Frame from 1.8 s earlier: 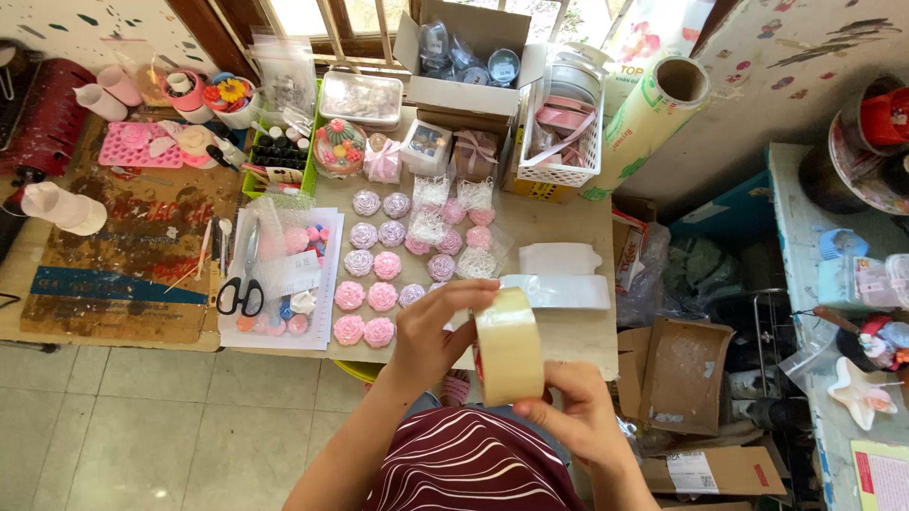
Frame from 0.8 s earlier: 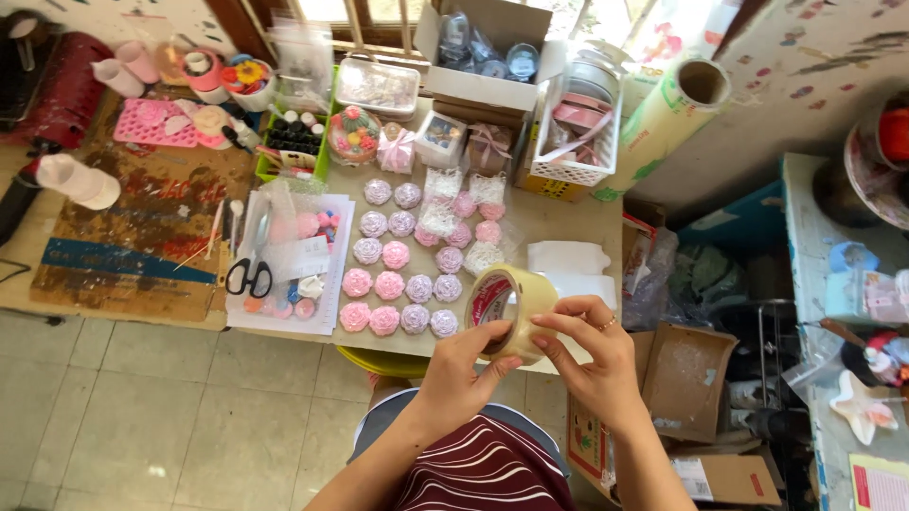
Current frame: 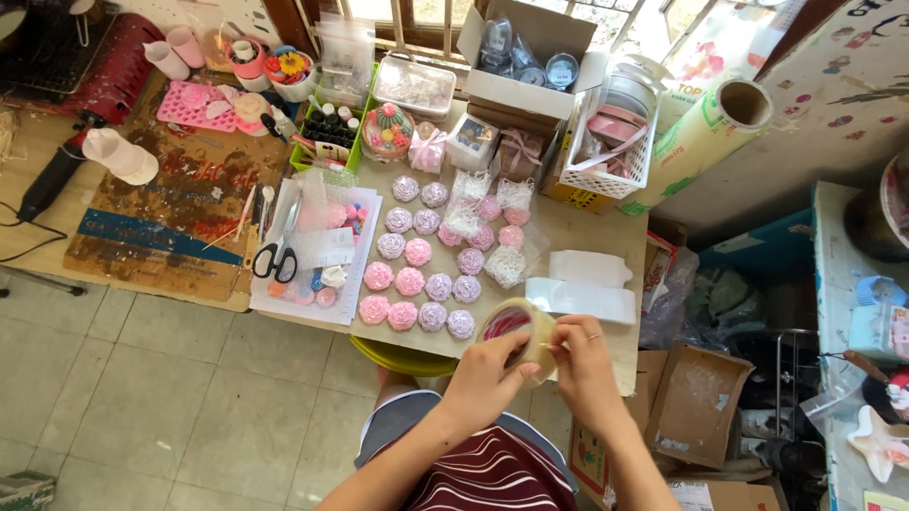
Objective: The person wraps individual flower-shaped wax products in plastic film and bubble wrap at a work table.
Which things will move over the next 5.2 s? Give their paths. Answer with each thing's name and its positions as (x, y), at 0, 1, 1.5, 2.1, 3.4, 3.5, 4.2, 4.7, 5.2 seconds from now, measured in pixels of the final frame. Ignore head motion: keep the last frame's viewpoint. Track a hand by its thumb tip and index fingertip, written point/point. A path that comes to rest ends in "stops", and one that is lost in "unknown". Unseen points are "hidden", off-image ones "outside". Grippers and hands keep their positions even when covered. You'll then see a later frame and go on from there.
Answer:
roll of clear packing tape: (516, 338) (505, 432) (501, 405) (482, 409) hidden hidden (483, 405) (481, 407) (480, 414)
black-handled scissors: (281, 246) (281, 246) (281, 246) (281, 246) (281, 246) (267, 220) (507, 337) (564, 417) (547, 408)
left hand: (535, 368)/(531, 341) (521, 468)/(507, 439) (502, 421)/(493, 417) (486, 406)/(480, 407) (495, 409)/(489, 398) (494, 407)/(488, 396) (491, 401)/(487, 383) (489, 395)/(488, 382) (489, 405)/(491, 391)
right hand: (551, 347)/(555, 337) (538, 419)/(535, 411) (535, 363)/(526, 352) (504, 338)/(501, 335) (245, 240)/(264, 231) (252, 242)/(271, 235) (488, 352)/(499, 332) (562, 438)/(578, 423) (550, 432)/(563, 421)

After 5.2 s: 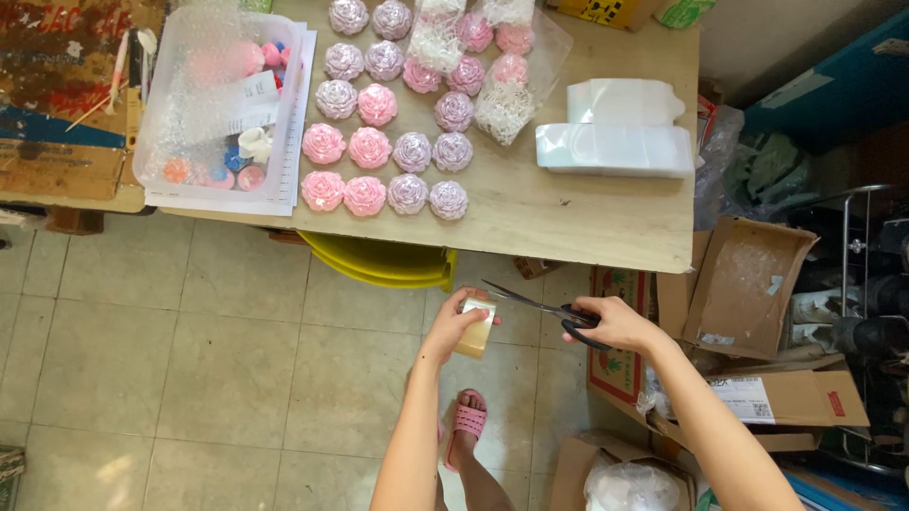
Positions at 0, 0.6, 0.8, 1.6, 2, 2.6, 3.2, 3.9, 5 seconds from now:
roll of clear packing tape: (474, 326) (473, 329) (463, 351) (533, 347) (525, 336) (522, 335) (522, 341) stops
black-handled scissors: (557, 312) (555, 311) (567, 319) (553, 293) (558, 245) (543, 215) (607, 285) (595, 318) (599, 326)
left hand: (484, 315)/(486, 299) (483, 314)/(485, 301) (477, 337)/(480, 320) (544, 384)/(511, 314) (535, 341)/(503, 305) (530, 316)/(505, 301) (515, 312)/(509, 302) (516, 310)/(515, 314) (516, 310)/(516, 314)
right hand: (563, 338)/(578, 324) (561, 337)/(572, 328) (572, 345)/(580, 338) (551, 318)/(568, 315) (562, 266)/(573, 256) (548, 233)/(561, 224) (604, 313)/(626, 304) (605, 335)/(612, 332) (612, 345)/(614, 343)

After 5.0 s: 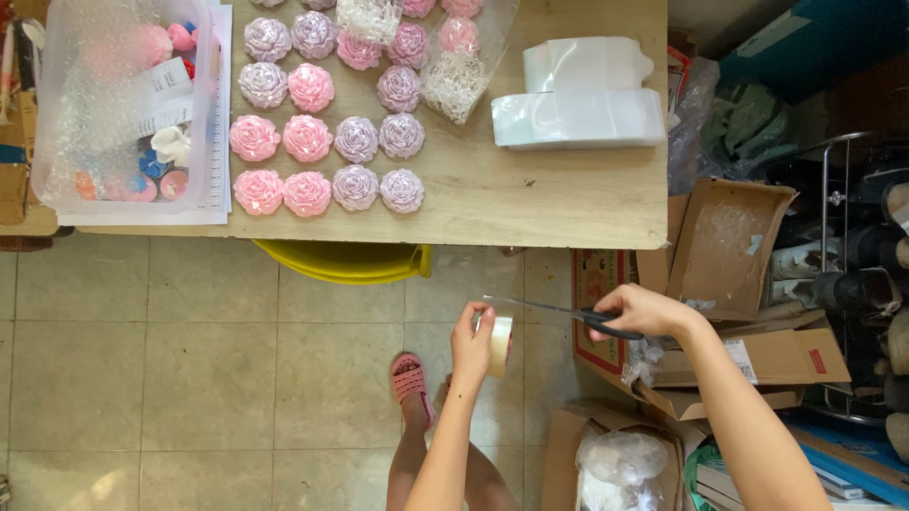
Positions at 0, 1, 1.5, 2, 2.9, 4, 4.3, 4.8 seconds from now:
roll of clear packing tape: (498, 345) (544, 333) (544, 330) (539, 326) (533, 339) (585, 343) (577, 331) (575, 328)
black-handled scissors: (579, 315) (571, 260) (566, 216) (657, 311) (630, 312) (648, 254) (621, 223) (615, 216)
left hand: (490, 308)/(492, 311) (557, 339)/(524, 301) (552, 316)/(526, 290) (545, 305)/(537, 295) (542, 314)/(538, 308) (587, 346)/(551, 304) (582, 329)/(546, 302) (580, 321)/(552, 297)
right hand: (593, 338)/(595, 334) (578, 280)/(582, 264) (566, 237)/(579, 216) (666, 343)/(692, 331) (639, 340)/(652, 334) (638, 271)/(643, 264) (616, 240)/(630, 237) (615, 237)/(622, 214)

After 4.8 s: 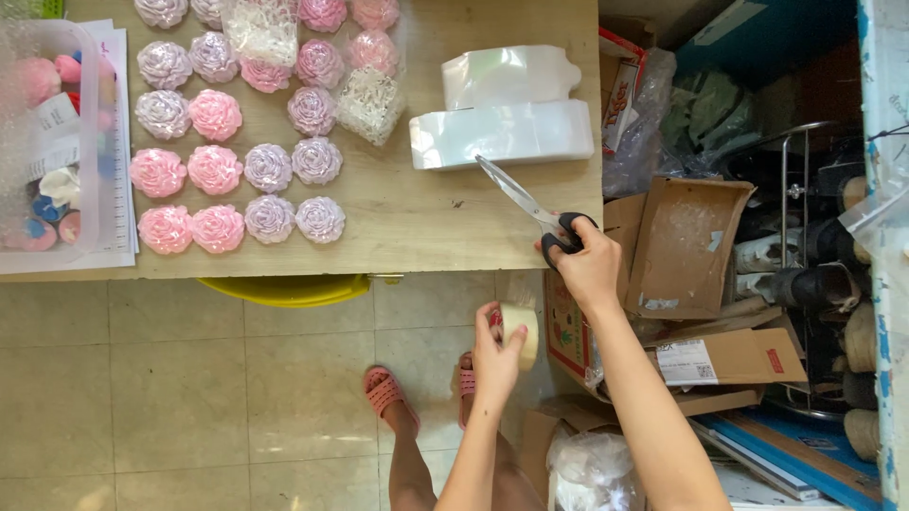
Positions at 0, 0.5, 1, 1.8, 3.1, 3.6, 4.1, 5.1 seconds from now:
roll of clear packing tape: (518, 335) (517, 351) (516, 348) (463, 441) outside outside (383, 201) (566, 30)
black-handled scissors: (548, 223) (602, 320) (596, 323) (563, 111) (525, 117) stops
left hand: (522, 328)/(496, 304) (518, 326)/(518, 315) (518, 324)/(521, 317) (455, 408)/(463, 402) outside outside (251, 209)/(245, 148) (24, 239)/(8, 227)
right hand: (549, 244)/(555, 220) (614, 340)/(636, 329) (606, 350)/(622, 336) (561, 139)/(585, 120) outside outside (373, 204)/(387, 193) (471, 109)/(474, 101)

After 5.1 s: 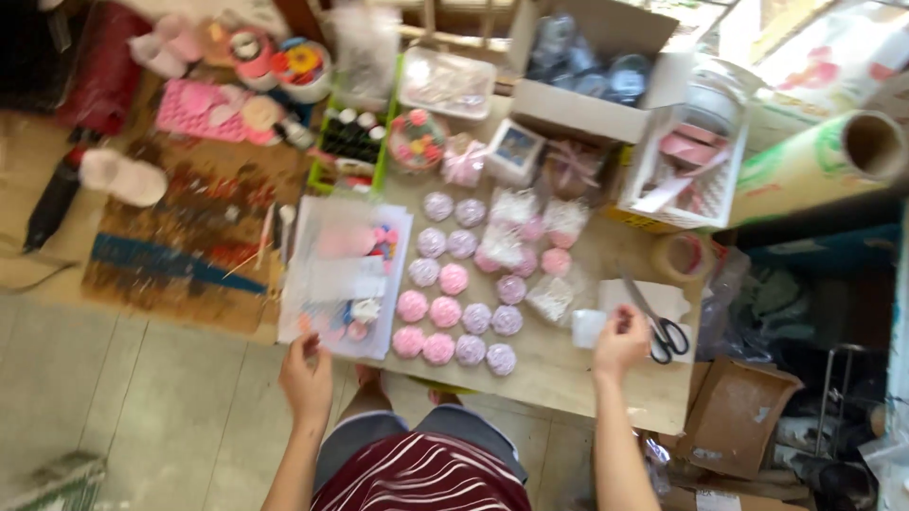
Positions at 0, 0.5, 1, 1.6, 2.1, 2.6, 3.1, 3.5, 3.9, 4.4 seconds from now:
bubble wrap sheet: (341, 238) (335, 242) (319, 235) (343, 234) (305, 224) (288, 236) (321, 283) (318, 287) (333, 260) (349, 273)
small bag of white paper shreds: (501, 244) (501, 244) (501, 244) (501, 244) (501, 244) (501, 244) (506, 255) (478, 243) (437, 212) (437, 212)
left hand: (323, 347)/(314, 336) (314, 304)/(309, 290) (290, 280)/(295, 269) (352, 237)/(336, 198) (259, 202)/(264, 202) (310, 226)/(294, 206) (322, 275)/(329, 268) (306, 292)/(317, 287) (330, 295)/(341, 279) (363, 297)/(381, 257)
right hand: (617, 312)/(620, 306) (376, 250)/(383, 243) (369, 234)/(375, 235) (385, 235)/(385, 237) (406, 242)/(411, 244) (326, 266)/(345, 238) (479, 256)/(540, 256) (454, 257)/(475, 262) (455, 241)/(479, 229) (489, 267)/(518, 248)

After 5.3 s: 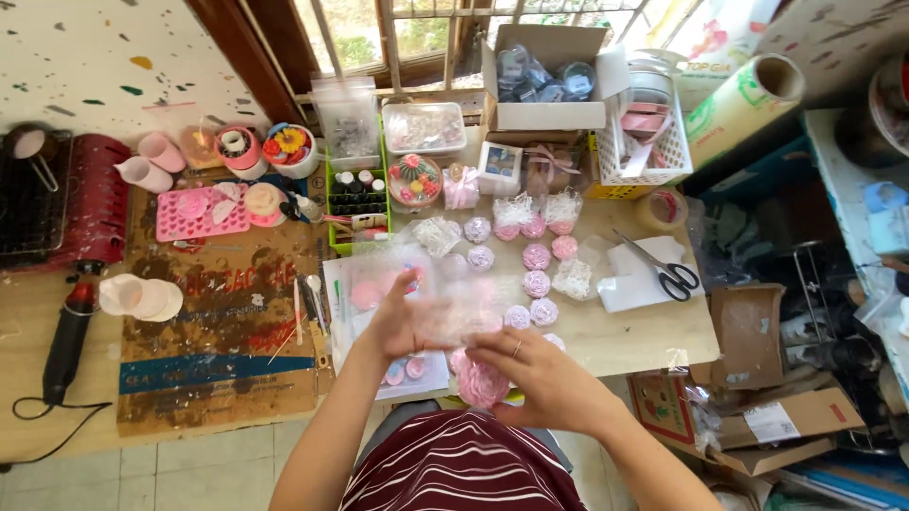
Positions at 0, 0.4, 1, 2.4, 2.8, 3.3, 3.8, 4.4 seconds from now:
bubble wrap sheet: (447, 309) (473, 284) (478, 276) (465, 329) (469, 337) (478, 322) (487, 316) (504, 334)
pink wax flower: (481, 382) (578, 392) (490, 312) (468, 315) (472, 317) (480, 290) (485, 303) (502, 332)
left hand: (411, 266)/(468, 300) (460, 303)/(469, 251) (455, 315)/(482, 280) (469, 323)/(477, 287) (445, 302)/(478, 286) (471, 304)/(473, 263) (472, 333)/(483, 279) (488, 352)/(505, 314)
right hand: (496, 409)/(472, 351) (574, 424)/(564, 349) (485, 340)/(489, 285) (489, 341)/(482, 341) (503, 352)/(486, 344) (482, 351)/(465, 347) (506, 345)/(507, 330) (518, 312)/(521, 309)

